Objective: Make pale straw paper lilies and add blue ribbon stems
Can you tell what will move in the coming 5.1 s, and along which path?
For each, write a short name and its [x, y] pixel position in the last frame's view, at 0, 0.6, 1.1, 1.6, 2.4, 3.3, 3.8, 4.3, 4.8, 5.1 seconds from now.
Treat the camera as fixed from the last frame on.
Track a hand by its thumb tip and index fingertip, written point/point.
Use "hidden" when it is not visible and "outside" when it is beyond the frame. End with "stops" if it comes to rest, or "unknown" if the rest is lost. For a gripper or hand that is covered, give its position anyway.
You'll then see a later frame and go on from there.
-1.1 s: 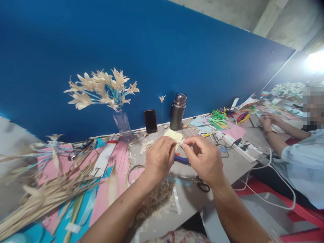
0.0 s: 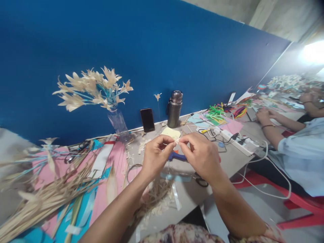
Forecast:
pale straw paper lily: [177, 144] [175, 142] [171, 143] [172, 141] [177, 152] [170, 159] [165, 160] [164, 159] [163, 157] [156, 152]
left hand: [175, 144]/[174, 144] [175, 141]/[169, 140] [174, 146]/[168, 141] [175, 144]/[169, 139] [180, 157]/[176, 152] [172, 163]/[169, 160] [168, 162]/[167, 165] [167, 161]/[163, 163] [166, 159]/[162, 162] [159, 158]/[153, 158]
right hand: [182, 142]/[182, 145] [190, 139]/[188, 141] [185, 147]/[184, 151] [182, 144]/[181, 147] [181, 147]/[181, 150] [172, 156]/[174, 160] [169, 156]/[170, 162] [167, 155]/[168, 159] [166, 153]/[167, 157] [169, 150]/[168, 150]

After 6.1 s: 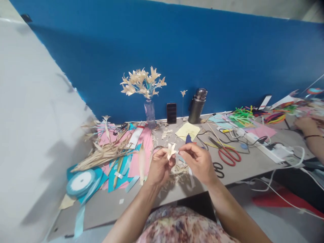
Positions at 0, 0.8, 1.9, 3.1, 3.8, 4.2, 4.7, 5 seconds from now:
pale straw paper lily: [171, 151] [172, 144] [176, 152] [179, 158] [177, 159] [174, 156] [175, 155] [173, 153]
left hand: [173, 155]/[171, 156] [174, 146]/[171, 149] [177, 154]/[175, 155] [175, 155]/[174, 158] [175, 157]/[176, 162] [175, 154]/[174, 157] stops
right hand: [182, 152]/[180, 155] [176, 147]/[176, 148] [177, 156]/[179, 153] [182, 150]/[182, 154] [178, 155]/[182, 158] [176, 150]/[178, 157] [181, 149]/[181, 157] [179, 145]/[178, 154]

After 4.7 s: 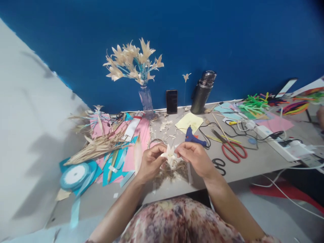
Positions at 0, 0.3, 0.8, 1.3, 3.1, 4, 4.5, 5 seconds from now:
pale straw paper lily: [170, 155] [168, 153] [166, 157] [173, 164] [186, 149] [194, 150] [189, 153] [178, 142]
left hand: [170, 156]/[168, 157] [168, 155]/[168, 156] [167, 164]/[163, 162] [168, 193]/[165, 181] unknown
right hand: [177, 149]/[178, 157] [175, 144]/[174, 153] [168, 169]/[170, 165] [177, 190]/[177, 191] [194, 134]/[192, 137] [198, 138]/[199, 141] [196, 137]/[196, 143] [182, 123]/[179, 131]

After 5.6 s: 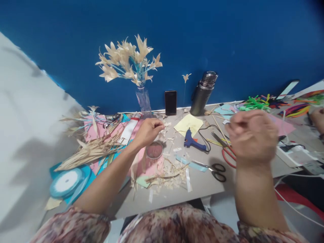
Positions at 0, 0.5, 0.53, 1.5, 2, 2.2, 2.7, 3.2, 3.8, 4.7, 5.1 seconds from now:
thin roll of white tape: [154, 150] [154, 150] [154, 150] [155, 150] [162, 154] [158, 158] [162, 161] [164, 162] [169, 162] [166, 165] [160, 164]
left hand: [164, 126]/[163, 132] [148, 112]/[152, 116] [143, 109]/[146, 116] [152, 157]/[154, 160] [155, 166]/[160, 164] [147, 165]/[150, 160] [137, 144]/[138, 152] [154, 152]/[155, 157] [158, 156]/[159, 154] [157, 150]/[155, 154] [155, 146]/[149, 150]
right hand: [245, 116]/[242, 122] [221, 161]/[221, 164] [219, 165]/[219, 167] [207, 168]/[208, 170] [157, 165]/[159, 168] [154, 171]/[159, 178] [167, 166]/[166, 170] [174, 159]/[168, 164] [173, 157]/[167, 158] [184, 161]/[181, 157] [218, 173]/[214, 169]

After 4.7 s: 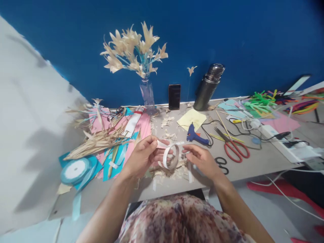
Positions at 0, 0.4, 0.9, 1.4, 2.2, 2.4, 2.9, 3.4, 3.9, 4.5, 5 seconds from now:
thin roll of white tape: [171, 157] [165, 155] [169, 155] [169, 156] [165, 157] [164, 157] [154, 150] [153, 148] [152, 145] stops
black-handled scissors: [218, 164] [214, 163] [221, 163] [187, 148] [199, 152] [210, 161] [213, 162] stops
short strip of white tape: hidden hidden hidden hidden [156, 144] [149, 144] [151, 141] [172, 149] [182, 142] [178, 149] [178, 150]
left hand: [162, 141]/[160, 145] [160, 138]/[154, 142] [162, 141]/[155, 144] [166, 145]/[160, 150] [154, 141]/[151, 145] [150, 141]/[149, 145] [150, 138]/[147, 142] [170, 144]/[167, 149] [157, 140]/[159, 143] [180, 153]/[177, 155] [180, 154]/[177, 157]
right hand: [187, 154]/[184, 150] [220, 166]/[216, 162] [224, 166]/[221, 165] [196, 153]/[195, 148] [206, 158]/[205, 154] [216, 164]/[218, 163] [218, 168]/[221, 166] [191, 154]/[188, 153] [185, 144]/[187, 149] [178, 151]/[182, 159] [178, 152]/[182, 161]

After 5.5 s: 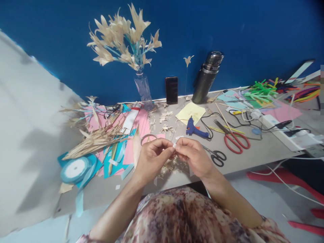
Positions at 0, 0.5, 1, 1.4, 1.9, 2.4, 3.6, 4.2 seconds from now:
short strip of white tape: [175, 145] [174, 145] [174, 145] [174, 145] [174, 147] [173, 147] [175, 153] [175, 154]
left hand: [176, 149]/[174, 151] [175, 149]/[174, 151] [176, 149]/[174, 152] [176, 150]/[174, 153] [175, 151]/[173, 154] [175, 149]/[174, 153] [172, 156]/[173, 160] [175, 157]/[173, 161]
right hand: [175, 147]/[180, 155] [174, 147]/[179, 155] [175, 148]/[180, 155] [175, 148]/[180, 155] [174, 150]/[181, 157] [174, 148]/[178, 158] [180, 152]/[181, 161] [180, 154]/[178, 161]

